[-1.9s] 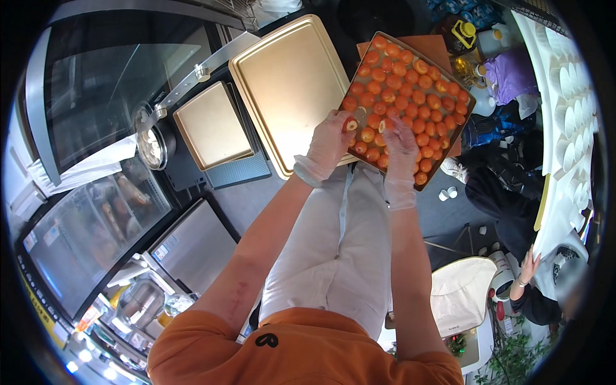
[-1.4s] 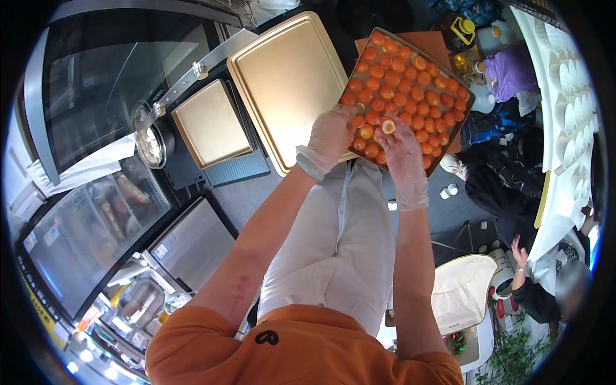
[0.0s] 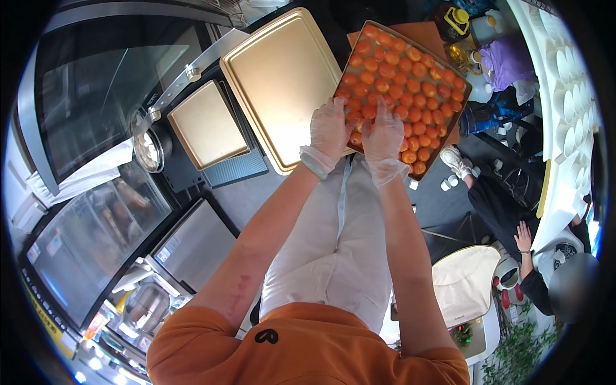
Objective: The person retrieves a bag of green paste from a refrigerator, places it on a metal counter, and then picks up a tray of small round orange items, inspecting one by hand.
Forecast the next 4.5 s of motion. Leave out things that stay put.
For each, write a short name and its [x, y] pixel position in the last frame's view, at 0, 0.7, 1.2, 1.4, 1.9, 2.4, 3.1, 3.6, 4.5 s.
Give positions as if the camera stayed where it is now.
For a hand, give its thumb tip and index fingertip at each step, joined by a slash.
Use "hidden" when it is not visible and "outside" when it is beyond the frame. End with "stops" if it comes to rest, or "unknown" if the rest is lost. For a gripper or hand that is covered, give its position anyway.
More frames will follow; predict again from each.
left hand: [356, 119]/[344, 103] [335, 118]/[328, 103] [336, 119]/[329, 105] [337, 119]/[330, 105] [344, 118]/[337, 103] [367, 120]/[365, 103] [365, 119]/[358, 104] [373, 121]/[373, 124] [385, 118]/[378, 104]
right hand: [368, 118]/[380, 98] [356, 118]/[378, 95] [356, 116]/[377, 95] [360, 117]/[382, 96] [396, 132]/[413, 117] [378, 123]/[397, 102] [374, 123]/[397, 101] [396, 142]/[415, 125] [383, 130]/[395, 118]

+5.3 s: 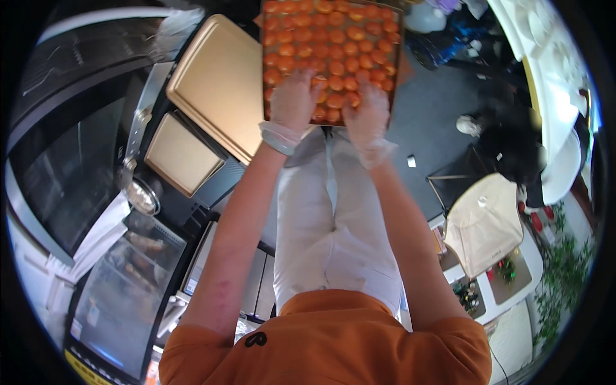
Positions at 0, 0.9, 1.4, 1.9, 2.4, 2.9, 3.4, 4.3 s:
left hand: [320, 85]/[312, 74] [319, 108]/[311, 93] [335, 112]/[329, 94] [341, 112]/[334, 91] [340, 110]/[333, 91] [340, 111]/[336, 97] [337, 101]/[331, 93] [336, 107]/[329, 97]
right hand: [349, 98]/[360, 75] [329, 111]/[340, 81] [367, 107]/[387, 82] [359, 102]/[384, 80] [357, 100]/[380, 82] [360, 104]/[372, 92] [356, 104]/[369, 87] [371, 110]/[384, 94]

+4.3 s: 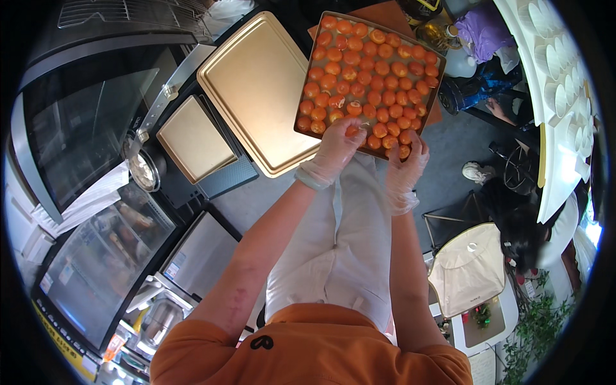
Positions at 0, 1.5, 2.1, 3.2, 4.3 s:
square baking tray of orange yolks: [370, 85] [370, 86] [367, 96] [308, 203] [455, 153]
left hand: [366, 133]/[360, 123] [304, 87]/[312, 95] [305, 113]/[313, 116] [271, 262]/[285, 241] [500, 226]/[474, 204]
right hand: [396, 144]/[411, 132] [432, 114]/[428, 110] [436, 114]/[427, 112] [427, 164]/[400, 145] outside/[370, 39]

